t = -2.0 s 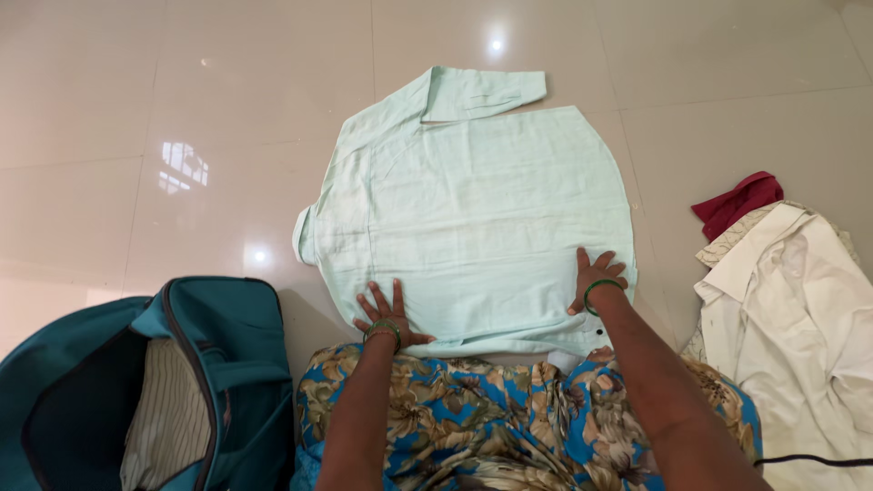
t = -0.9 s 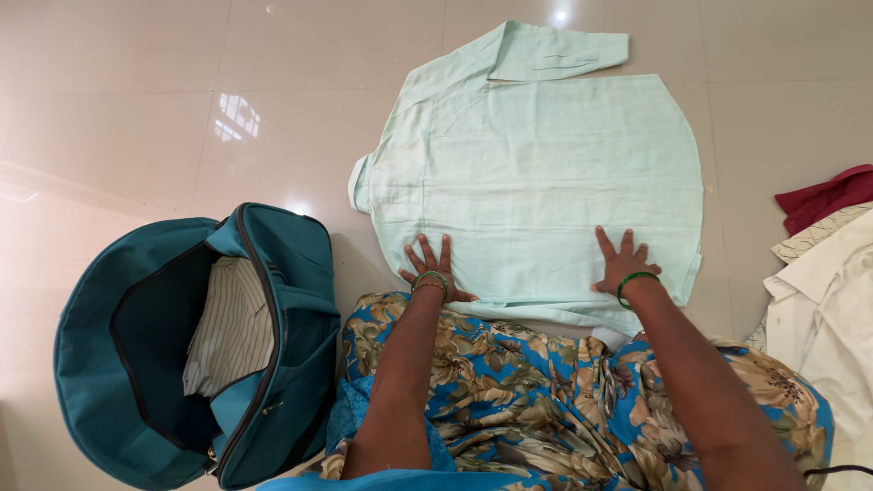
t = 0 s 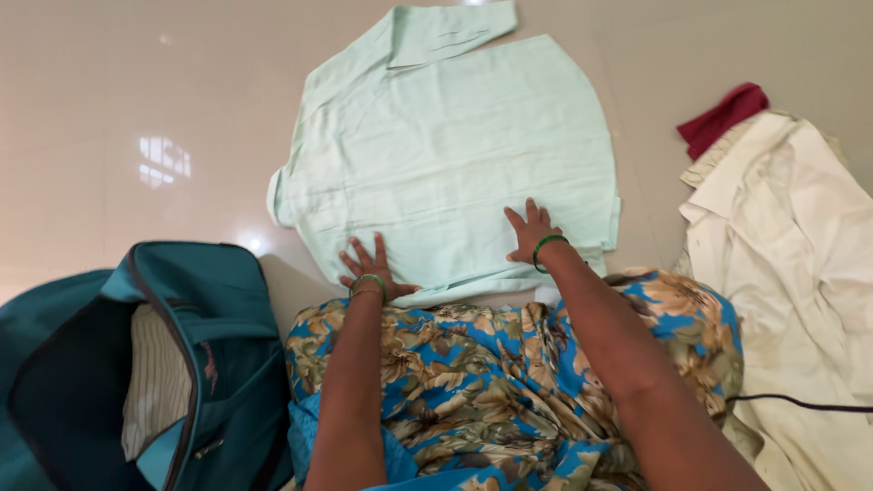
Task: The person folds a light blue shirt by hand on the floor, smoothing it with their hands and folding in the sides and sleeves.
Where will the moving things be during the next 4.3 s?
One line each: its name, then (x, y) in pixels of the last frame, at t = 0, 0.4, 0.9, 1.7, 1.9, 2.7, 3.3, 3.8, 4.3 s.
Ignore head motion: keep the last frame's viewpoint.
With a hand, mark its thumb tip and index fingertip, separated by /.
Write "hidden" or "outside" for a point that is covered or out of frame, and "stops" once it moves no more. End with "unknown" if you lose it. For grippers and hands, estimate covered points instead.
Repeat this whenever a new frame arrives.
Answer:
light blue shirt: (450, 166) (453, 166) (455, 170) (458, 176) stops
left hand: (421, 292)/(375, 233) (434, 293)/(446, 278) (446, 300)/(453, 261) (446, 304)/(451, 259) (444, 303)/(452, 258) (528, 288)/(519, 245) (504, 260)/(501, 230) stops
right hand: (511, 261)/(507, 209) (614, 212)/(609, 199) (649, 271)/(657, 244) (646, 270)/(659, 244) (624, 272)/(657, 241) (642, 264)/(653, 241) (636, 159)/(638, 162) (620, 159)/(624, 161) (619, 157)/(622, 155)

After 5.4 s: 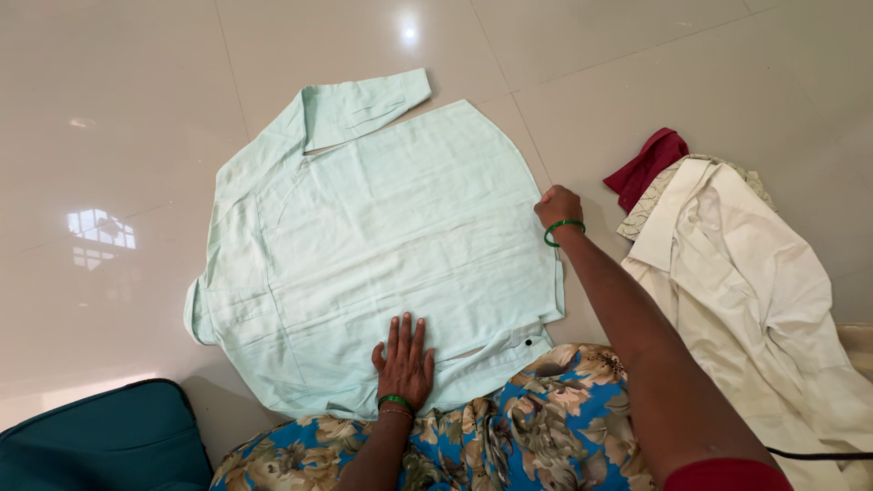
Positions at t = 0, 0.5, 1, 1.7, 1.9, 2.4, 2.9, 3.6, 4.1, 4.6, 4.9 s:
right hand: (540, 207)/(544, 204) (540, 205)/(544, 202) (537, 199)/(539, 197) (551, 204)/(552, 203) (533, 202)/(541, 202) (531, 194)/(537, 192) (538, 214)/(547, 206) (540, 207)/(541, 194) (471, 243)/(468, 237) (564, 210)/(565, 205) (530, 233)/(524, 208)

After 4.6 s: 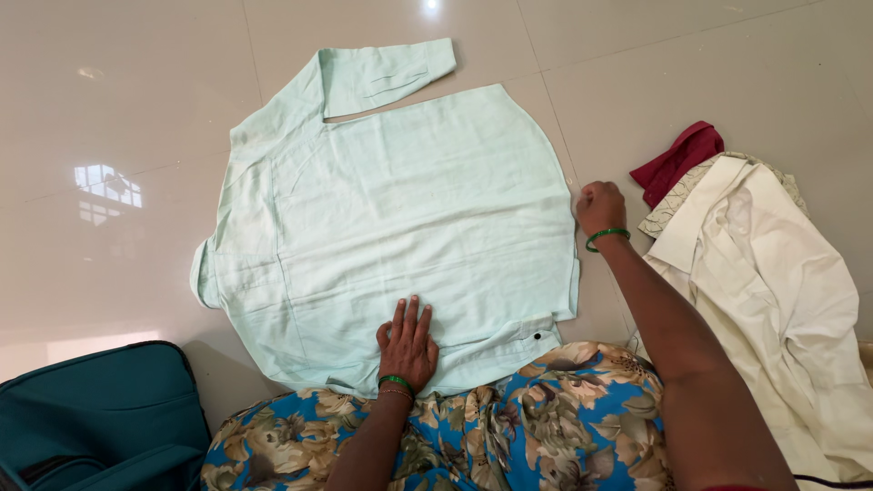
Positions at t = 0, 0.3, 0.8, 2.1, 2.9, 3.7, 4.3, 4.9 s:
left hand: (426, 339)/(426, 306) (425, 339)/(426, 305) (426, 339)/(424, 305) (438, 361)/(444, 350) (353, 363)/(360, 342) (357, 379)/(351, 373) (280, 304)/(290, 302) (260, 303)/(266, 297)
right hand: (583, 199)/(585, 193) (547, 221)/(543, 194) (563, 245)/(557, 222) (567, 319)/(567, 315) (605, 259)/(602, 254) (556, 294)/(529, 232) (412, 266)/(413, 259) (484, 225)/(506, 204)

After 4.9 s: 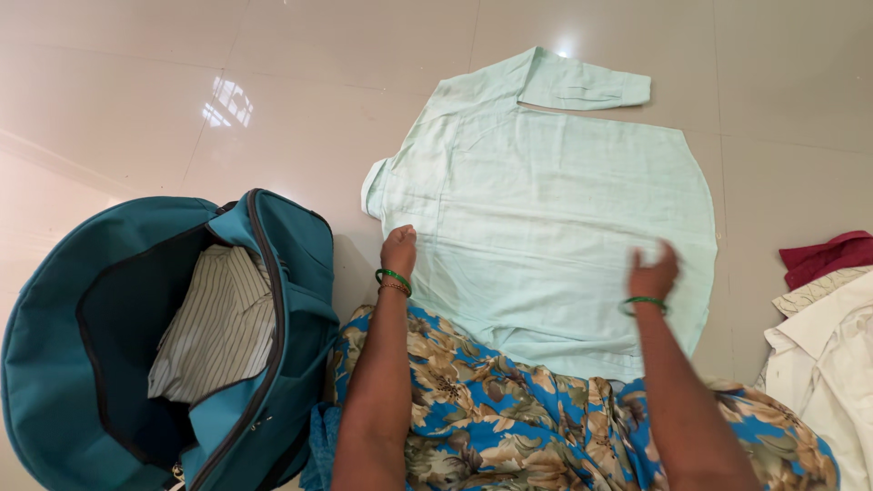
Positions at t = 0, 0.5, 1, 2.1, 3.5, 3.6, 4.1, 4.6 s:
light blue shirt: (546, 229) (548, 219) (543, 217) (536, 213) stops
left hand: (412, 229)/(413, 226) (399, 235)/(397, 223) (403, 236)/(394, 226) (430, 237)/(405, 209) (419, 214)/(398, 186) stops
right hand: (637, 246)/(666, 237) (410, 267)/(413, 233) (603, 272)/(630, 251) (558, 274)/(580, 249) (573, 270)/(610, 254) (560, 255)/(600, 238) (476, 242)/(492, 206) (641, 243)/(670, 222)

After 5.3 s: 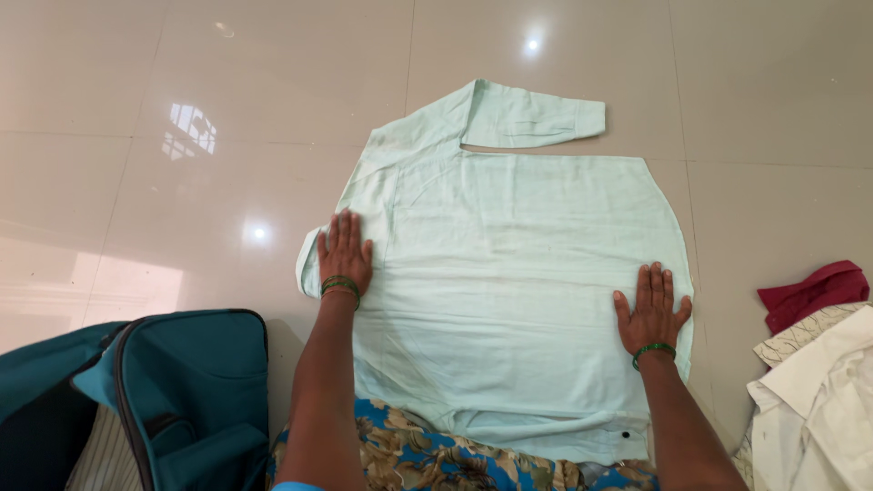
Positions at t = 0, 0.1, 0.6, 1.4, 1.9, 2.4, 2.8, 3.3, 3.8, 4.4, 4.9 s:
left hand: (366, 243)/(351, 214) (360, 244)/(343, 216) (359, 246)/(344, 215) (355, 247)/(344, 214) (352, 247)/(341, 213) (372, 207)/(361, 179) stops
right hand: (618, 293)/(646, 267) (620, 293)/(647, 266) (588, 257)/(619, 235) (522, 239)/(541, 203) (621, 228)/(650, 204) (624, 233)/(651, 207) (619, 207)/(648, 192) (394, 223)/(398, 187) (568, 192)/(586, 162) (611, 182)/(648, 161) (464, 235)/(479, 195)

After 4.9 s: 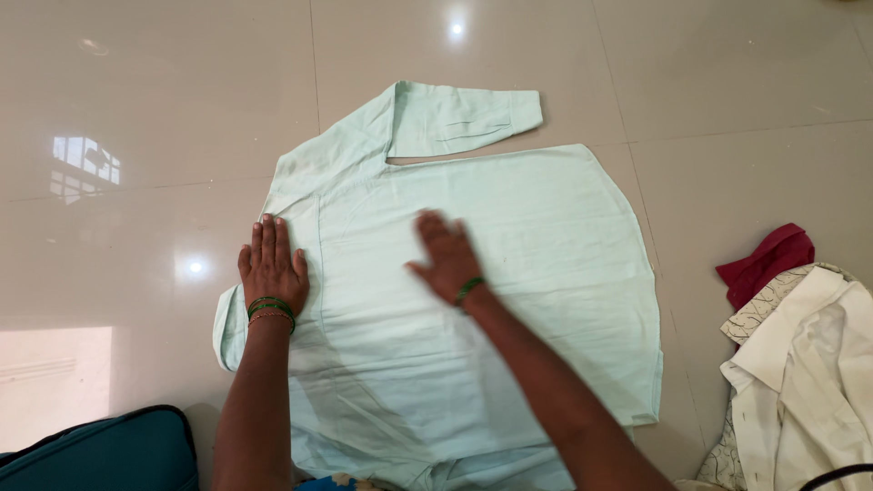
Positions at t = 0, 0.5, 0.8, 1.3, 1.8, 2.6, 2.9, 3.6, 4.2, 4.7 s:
left hand: (297, 252)/(276, 219) (297, 252)/(275, 219) (297, 248)/(274, 216) (299, 246)/(277, 214) (293, 246)/(271, 213) (287, 328)/(263, 296) stops
right hand: (409, 267)/(419, 220) (599, 232)/(628, 204) (526, 237)/(561, 207) (453, 303)/(470, 258) (562, 284)/(594, 253) (569, 282)/(601, 252) (568, 283)/(600, 253) (337, 402)/(343, 343) (500, 333)/(527, 295) (503, 332)/(526, 290)

